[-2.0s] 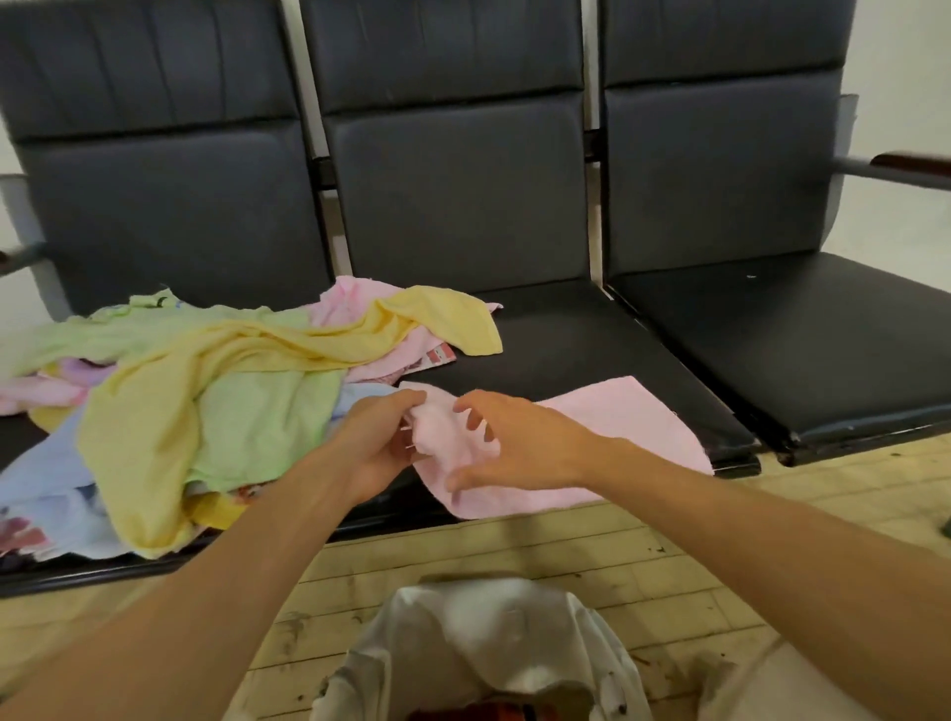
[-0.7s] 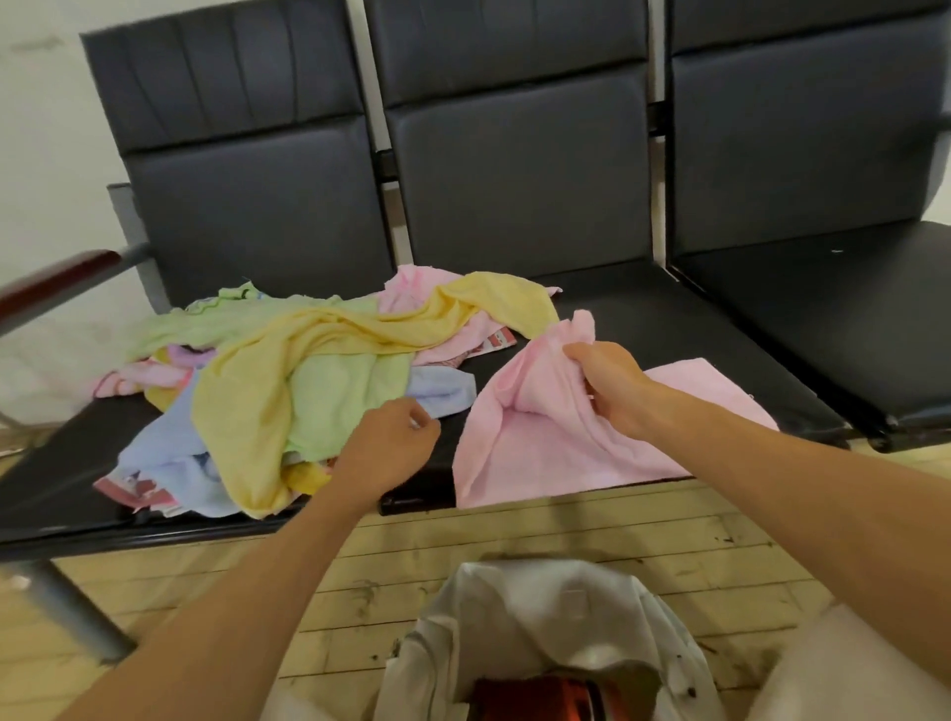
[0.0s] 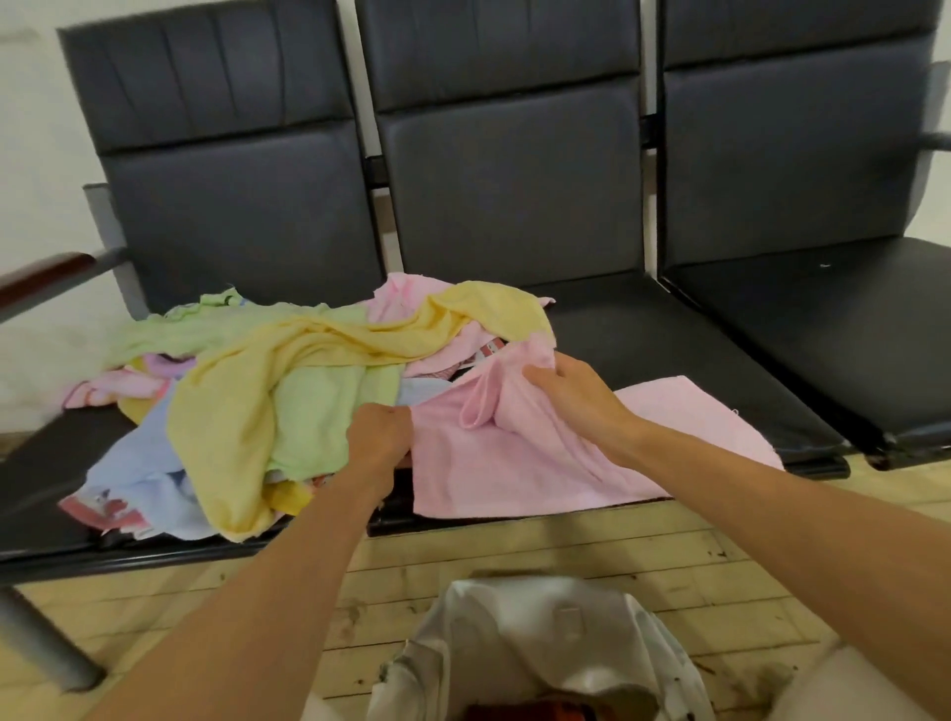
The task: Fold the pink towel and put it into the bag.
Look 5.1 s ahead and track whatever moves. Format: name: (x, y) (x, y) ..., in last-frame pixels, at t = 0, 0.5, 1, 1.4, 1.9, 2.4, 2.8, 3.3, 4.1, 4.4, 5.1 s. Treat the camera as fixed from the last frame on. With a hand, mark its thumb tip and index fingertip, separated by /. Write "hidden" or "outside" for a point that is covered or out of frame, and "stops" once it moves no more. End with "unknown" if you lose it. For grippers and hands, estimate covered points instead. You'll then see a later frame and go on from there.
pink towel: (553, 446) (550, 463) (587, 450) (617, 447) (659, 463) (579, 472) (558, 552) (537, 517) (543, 500) (526, 489) (558, 485)
left hand: (400, 419)/(409, 428) (453, 445)/(406, 448) (436, 407)/(437, 412) (558, 337)/(550, 339) (622, 417)/(632, 407) (537, 438)/(485, 333) (518, 508)/(520, 450) (477, 432)/(485, 404) (426, 418)/(456, 453) (427, 376)/(442, 363) (500, 500)/(490, 483)
right hand: (527, 367)/(515, 370) (604, 428)/(605, 409) (691, 429)/(709, 425) (685, 421)/(685, 421) (653, 401)/(671, 421) (572, 428)/(584, 410) (565, 485)/(535, 459) (632, 453)/(625, 448) (640, 390)/(601, 399) (594, 385)/(578, 382) (620, 414)/(610, 384)

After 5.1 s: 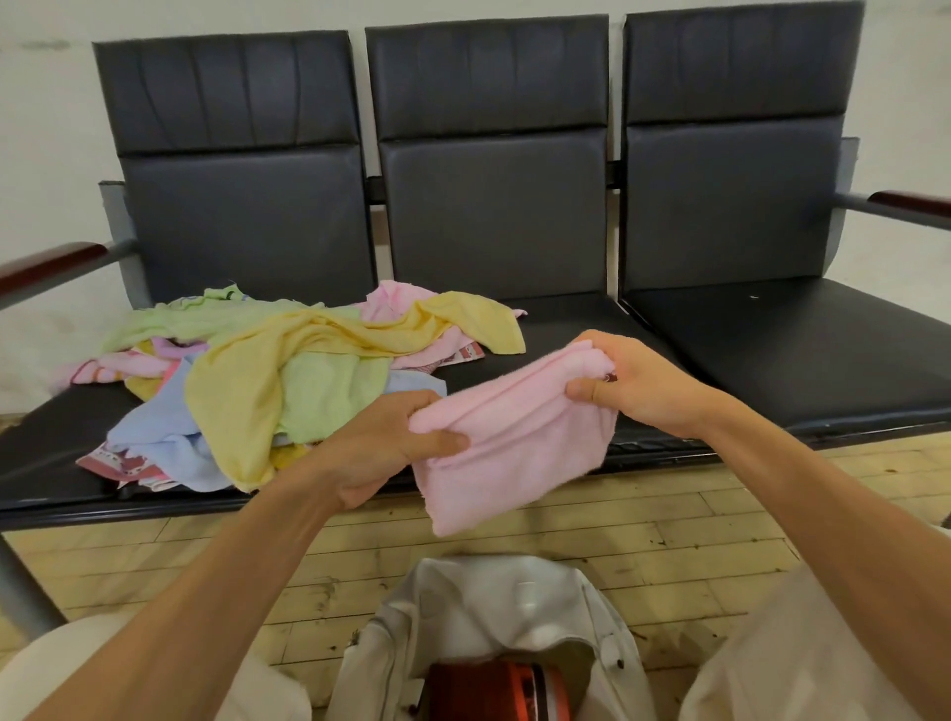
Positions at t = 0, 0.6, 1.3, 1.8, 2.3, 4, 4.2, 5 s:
pink towel: (513, 437) (503, 428) (498, 439) (510, 417) (516, 445) (520, 669) (512, 655) (491, 620)
left hand: (469, 444)/(462, 433) (443, 400)/(455, 360) (448, 394)/(461, 392) (461, 424)/(469, 398) (464, 439)/(481, 392) unknown
right hand: (561, 388)/(555, 366) (569, 385)/(551, 368) (559, 438)/(541, 418) (554, 400)/(545, 362) (554, 443)/(524, 419) (535, 678)/(540, 669) (530, 653)/(534, 644) (516, 624)/(516, 589)

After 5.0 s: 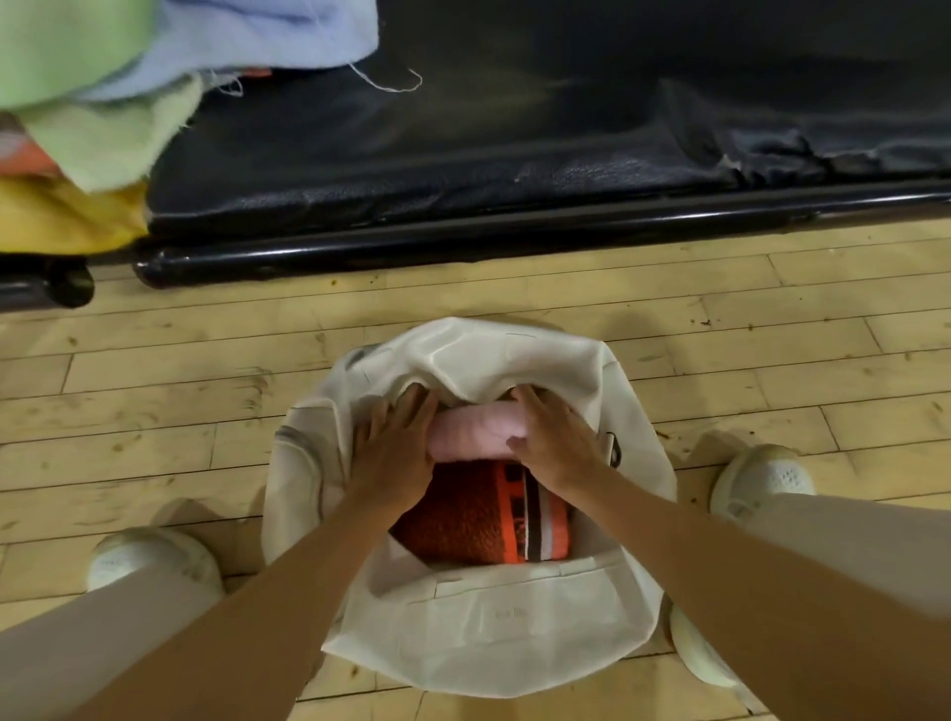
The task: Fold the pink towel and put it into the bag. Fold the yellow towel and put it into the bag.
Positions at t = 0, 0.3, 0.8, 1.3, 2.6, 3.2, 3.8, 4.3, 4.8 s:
pink towel: (478, 431) (480, 447) (501, 513) stops
left hand: (425, 443)/(433, 380) (426, 475)/(445, 422) (405, 365)/(443, 334) outside outside (696, 157)/(726, 98) (521, 191)/(520, 253) (382, 34)/(453, 130) unknown
right hand: (512, 435)/(514, 393) (533, 456)/(518, 411) (571, 347)/(536, 334) (133, 43)/outside outside outside/(712, 76) (818, 136)/(808, 143) (849, 113)/(802, 138) unknown

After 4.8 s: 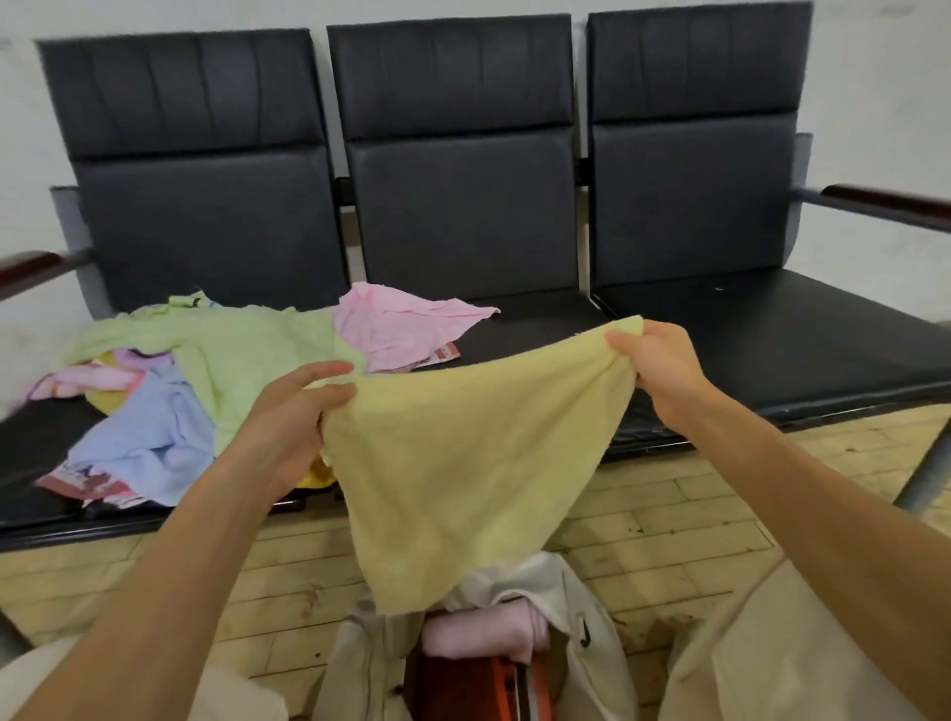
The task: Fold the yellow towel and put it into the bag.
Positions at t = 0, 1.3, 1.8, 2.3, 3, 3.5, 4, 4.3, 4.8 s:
yellow towel: (468, 461) (451, 511) (511, 522) (483, 448) (478, 460) (482, 462) (484, 432) (475, 336) (476, 395)
left hand: (356, 387)/(361, 369) (383, 376)/(414, 411) (322, 358)/(331, 367) (300, 379)/(315, 397) (303, 361)/(307, 353) (298, 350)/(301, 352) (323, 303)/(330, 308) (315, 263)/(320, 262) (369, 362)/(373, 368)
right hand: (611, 337)/(597, 339) (554, 425)/(553, 445) (624, 328)/(624, 343) (648, 342)/(631, 343) (641, 322)/(628, 314) (639, 322)/(637, 318) (616, 281)/(609, 298) (616, 223)/(602, 210) (592, 344)/(577, 351)

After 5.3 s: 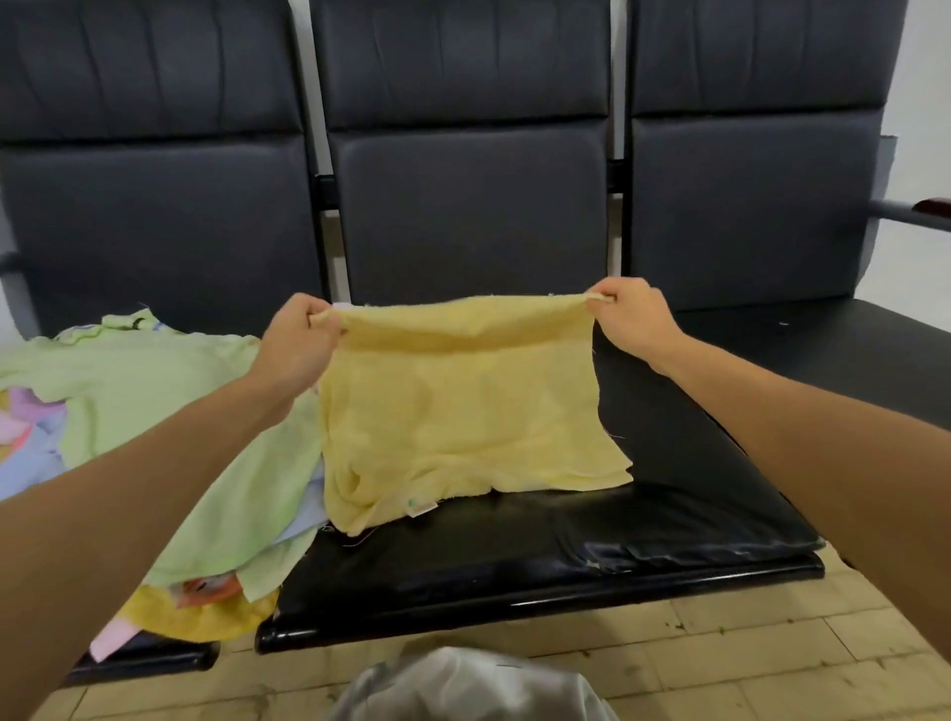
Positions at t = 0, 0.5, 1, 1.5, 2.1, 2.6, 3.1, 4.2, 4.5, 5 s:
yellow towel: (464, 404) (475, 441) (484, 444) (484, 456) (483, 463) (497, 495) (499, 505) (501, 552) (508, 554) (555, 552)
left hand: (338, 321)/(336, 321) (357, 396)/(360, 403) (379, 419)/(381, 426) (330, 397)/(336, 403) (419, 474)/(419, 476) (351, 488)/(356, 497) (346, 538)/(348, 551) (334, 546)/(332, 549) (345, 508)/(352, 508) (498, 468)/(512, 472)
right hand: (598, 294)/(585, 296) (604, 387)/(593, 392) (599, 411)/(587, 417) (622, 400)/(618, 388) (587, 442)/(575, 439) (640, 450)/(623, 455) (667, 495)/(676, 526) (643, 505)/(650, 504) (634, 496)/(643, 495) (630, 478)/(609, 499)

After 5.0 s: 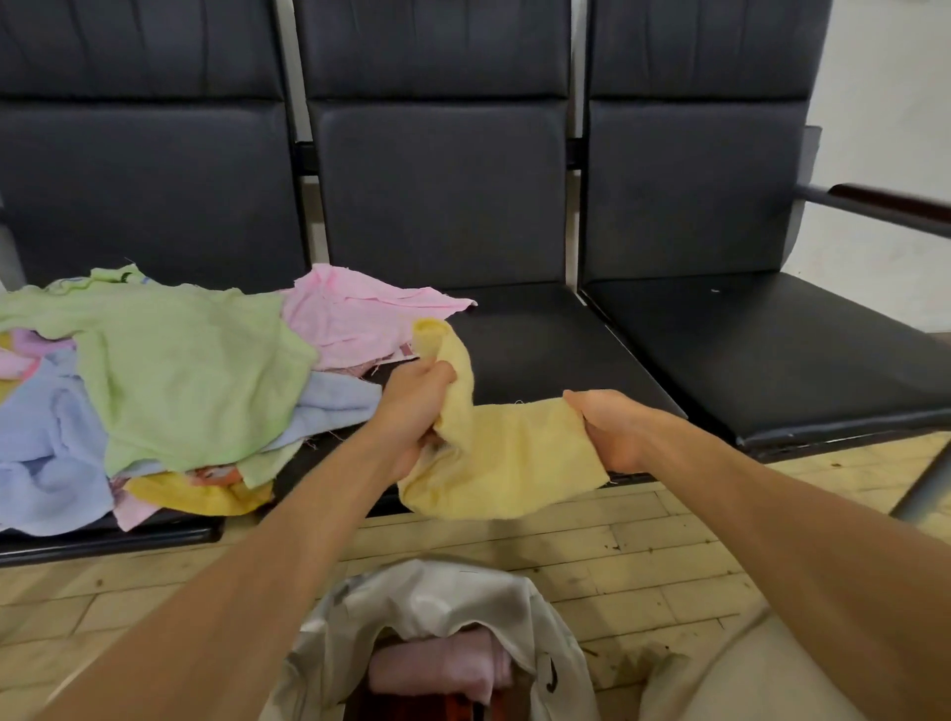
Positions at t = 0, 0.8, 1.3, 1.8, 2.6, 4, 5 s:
yellow towel: (498, 450) (497, 444) (460, 536) (422, 513) (449, 461) (460, 454) (454, 396)
left hand: (451, 378)/(462, 380) (404, 406)/(415, 366) (408, 483)/(412, 453) (388, 455)/(361, 465) (386, 414)/(408, 390) (399, 451)/(396, 436) (357, 395)/(372, 344)
right hand: (561, 398)/(546, 418) (517, 403)/(528, 400) (421, 482)/(419, 468) (524, 485)/(536, 473) (500, 392)/(474, 398) (518, 447)/(524, 417) (529, 385)/(510, 332)

